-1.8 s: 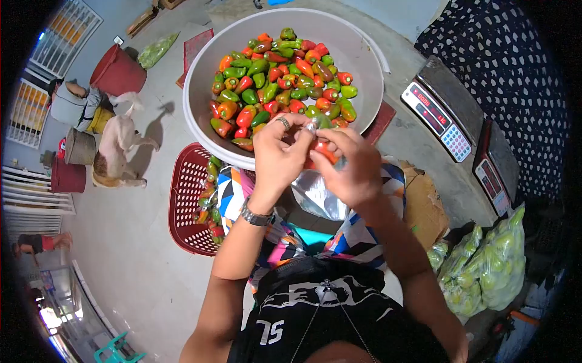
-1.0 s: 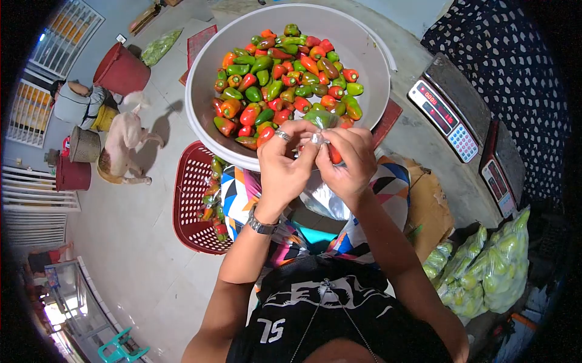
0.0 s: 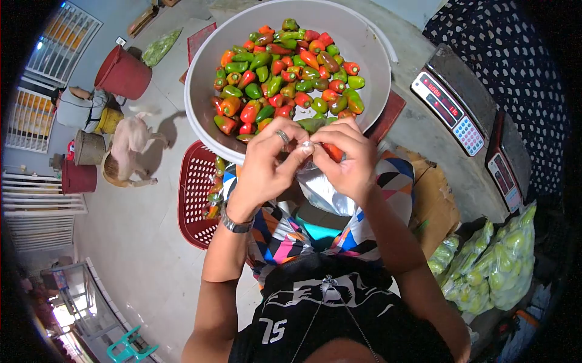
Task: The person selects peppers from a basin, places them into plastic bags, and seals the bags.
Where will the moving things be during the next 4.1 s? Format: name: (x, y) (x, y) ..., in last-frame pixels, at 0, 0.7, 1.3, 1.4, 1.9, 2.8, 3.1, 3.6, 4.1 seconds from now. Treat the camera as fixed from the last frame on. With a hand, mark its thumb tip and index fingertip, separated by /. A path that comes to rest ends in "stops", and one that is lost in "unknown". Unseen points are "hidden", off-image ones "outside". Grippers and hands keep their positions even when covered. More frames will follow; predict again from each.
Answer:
knotted clear bag of peppers: (323, 141) (315, 130) (296, 169) (282, 176) (207, 215) stops
clear plastic bag: hidden hidden hidden hidden (319, 188) (390, 176) (423, 160) (370, 168) (337, 185)
left hand: (307, 148)/(303, 142) (296, 134)/(298, 136) (313, 165)/(307, 132) (313, 180)/(303, 141) (192, 216)/(200, 212) (328, 181)/(333, 168) (334, 192)/(331, 181) (346, 134)/(346, 135) (305, 160)/(301, 163)
right hand: (315, 146)/(318, 140) (310, 146)/(312, 139) (295, 134)/(293, 130) (273, 150)/(270, 147) (322, 188)/(331, 188) (434, 163)/(428, 164) (485, 153)/(474, 153) (402, 150)/(381, 137) (367, 163)/(370, 151)

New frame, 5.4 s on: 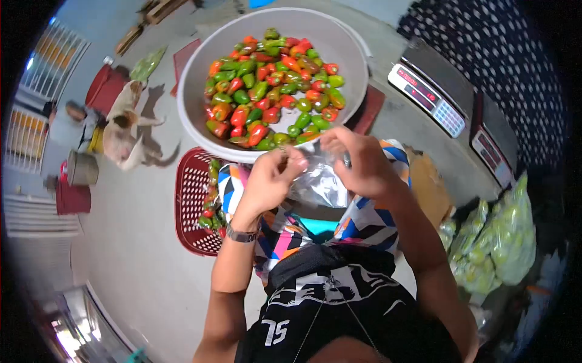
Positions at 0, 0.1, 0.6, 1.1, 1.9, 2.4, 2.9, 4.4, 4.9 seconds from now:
clear plastic bag: (314, 168) (324, 166) (312, 177) (322, 181) (327, 179) (325, 177) (326, 172) (335, 143) (280, 76)
left hand: (303, 162)/(301, 166) (295, 160)/(297, 166) (286, 169)/(293, 169) (309, 187)/(309, 179) (333, 188)/(322, 177) (305, 188)/(308, 190) (309, 194)/(322, 178) (320, 159)/(333, 144) (258, 83)/(259, 75)
right hand: (338, 158)/(331, 142) (357, 148)/(359, 132) (329, 177)/(338, 178) (330, 177)/(340, 175) (337, 170)/(346, 164) (348, 181)/(352, 170) (352, 182)/(341, 170) (349, 143)/(338, 131) (304, 73)/(299, 63)

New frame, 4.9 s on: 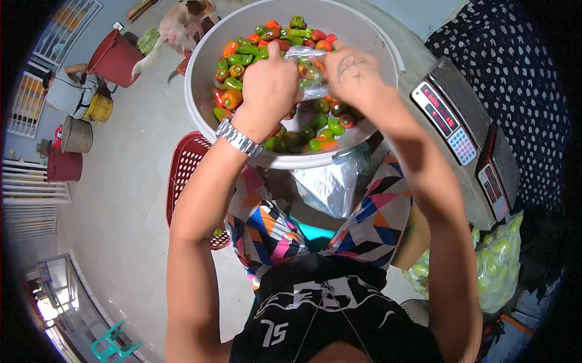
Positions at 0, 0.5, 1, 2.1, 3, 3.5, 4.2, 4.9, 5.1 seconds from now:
clear plastic bag: (309, 74) (294, 85) (230, 93) (236, 98) (237, 100) stops
round red-orange pepper: hidden hidden hidden (346, 85) (454, 90) (462, 93) stops
small red pepper: hidden hidden hidden (369, 78) (464, 90) (480, 108) (475, 110) stops
long orange-brown pepper: hidden hidden hidden (293, 116) (293, 116) (293, 116) (293, 116) (338, 89) (373, 91)
green pepper: (318, 121) (318, 121) (318, 121) (318, 121) (318, 121) (318, 121) (318, 121) (340, 64) (442, 79)
left hand: (285, 78)/(287, 70) (277, 88)/(276, 88) (227, 102)/(218, 106) (231, 105)/(222, 103) (232, 105)/(225, 98) (234, 104)/(227, 98) (232, 104)/(224, 105) (234, 103)/(228, 101) (235, 103)/(230, 102)
right hand: (336, 76)/(332, 64) (307, 85)/(311, 80) (302, 108)/(309, 94) (377, 76)/(356, 71) (447, 88)/(457, 86) (474, 102)/(480, 107) (322, 118)/(303, 108) (336, 80)/(331, 63) (432, 83)/(441, 72)

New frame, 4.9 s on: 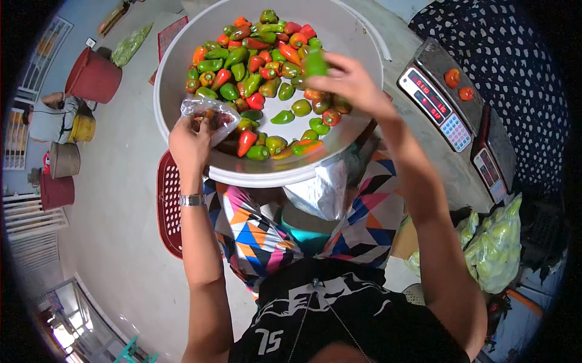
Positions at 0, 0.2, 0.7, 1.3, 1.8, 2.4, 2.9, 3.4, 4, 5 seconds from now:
clear plastic bag: (210, 118) (211, 118) (211, 119) (212, 119) (212, 119) (212, 119) (212, 119) (212, 119) (215, 118) (268, 99)
small red pepper: (466, 93) (466, 93) (466, 93) (466, 93) (466, 93) (466, 93) (466, 93) (467, 92) (474, 97) (288, 102)
long orange-brown pepper: (315, 93) (355, 89) (421, 90) (460, 94) (460, 94) (460, 94) (460, 94) (459, 91) (467, 92) hidden
green pepper: (315, 64) (432, 67) (460, 92) (477, 104) (470, 109) (469, 111) (469, 111) (468, 109) hidden (304, 122)
left hand: (205, 119)/(199, 117) (206, 119)/(201, 118) (206, 120)/(199, 118) (207, 120)/(201, 118) (207, 120)/(201, 119) (205, 122)/(199, 118) (206, 120)/(199, 119) (206, 122)/(201, 120) (210, 121)/(203, 118) (279, 139)/(274, 117)
right hand: (311, 83)/(305, 63) (422, 73)/(431, 59) (457, 101)/(462, 88) (475, 108)/(482, 98) (471, 116)/(475, 104) (486, 119)/(495, 103) (484, 120)/(494, 106) (456, 93)/(474, 88) (464, 93)/(477, 93) (278, 86)/(272, 112)

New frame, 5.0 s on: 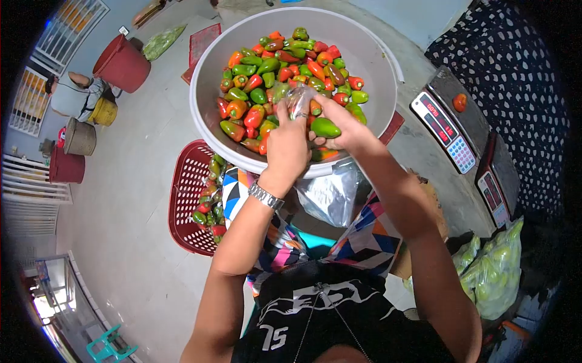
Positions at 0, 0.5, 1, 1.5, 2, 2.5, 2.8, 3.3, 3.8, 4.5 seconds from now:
clear plastic bag: (298, 103) (305, 109) (323, 111) (320, 108) (297, 106) (316, 111) (329, 118) (300, 124) (314, 181) (275, 212)
round red-orange pepper: (460, 103) (460, 103) (460, 103) (397, 86) (295, 116) (329, 134) (329, 152) (313, 163) (320, 188) hidden
small red pepper: (315, 107) (322, 110) (328, 113) (318, 113) hidden hidden hidden (294, 151) hidden hidden
long orange-brown pepper: hidden hidden hidden hidden hidden hidden hidden (291, 171) (315, 203) hidden
green pepper: (326, 128) (314, 123) (332, 135) hidden hidden hidden hidden hidden (284, 188) hidden
left hand: (303, 138)/(301, 118) (311, 134)/(306, 97) (302, 115)/(301, 89) (311, 116)/(309, 88) (284, 108)/(267, 101) (301, 98)/(274, 95) (342, 64)/(317, 70) (303, 161)/(291, 102) (324, 173)/(328, 169) (287, 203)/(279, 208)
right hand: (307, 92)/(300, 114) (312, 104)/(306, 101) (413, 69)/(420, 62) (406, 84)/(395, 72) (318, 113)/(321, 102) (341, 70)/(339, 63) (317, 120)/(344, 52) (286, 110)/(274, 108) (373, 50)/(338, 76) (331, 179)/(344, 181)

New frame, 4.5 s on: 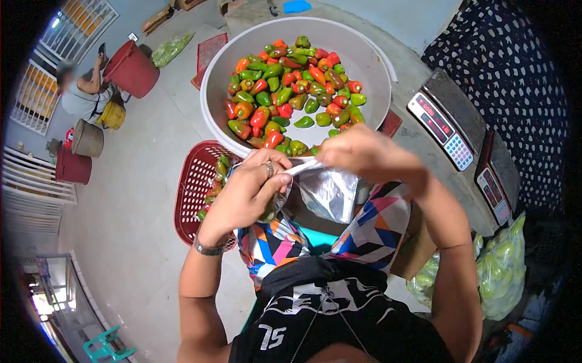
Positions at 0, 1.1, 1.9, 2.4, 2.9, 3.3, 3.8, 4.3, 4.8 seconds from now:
clear plastic bag: (276, 189) (320, 177) (306, 187) (331, 207) (324, 109) (356, 134) (337, 150) (332, 124) (336, 92)
round red-orange pepper: hidden hidden hidden hidden hidden (355, 132) (332, 127) (326, 138) (320, 148)
small red pepper: hidden hidden hidden hidden hidden (350, 153) (331, 173) hidden hidden
long orange-brown pepper: hidden hidden hidden hidden hidden (328, 147) (297, 179) hidden hidden
green pepper: hidden hidden (307, 210) (334, 227) (360, 176) (376, 141) (370, 157) (351, 116) (329, 74)
left hand: (286, 180)/(280, 187) (325, 189)/(324, 183) (306, 169)/(299, 166) (326, 184)/(320, 197) (306, 90)/(305, 85) (360, 117)/(358, 116) (343, 97)/(349, 96) (333, 88)/(330, 84) (336, 96)/(333, 94)
right hand: (325, 156)/(339, 162) (340, 119)/(354, 157) (365, 81)/(373, 126) (384, 91)/(394, 122) (383, 130)/(382, 160) (450, 119)/(453, 140) (373, 108)/(363, 116) (359, 103)/(352, 115) (340, 119)/(333, 126)

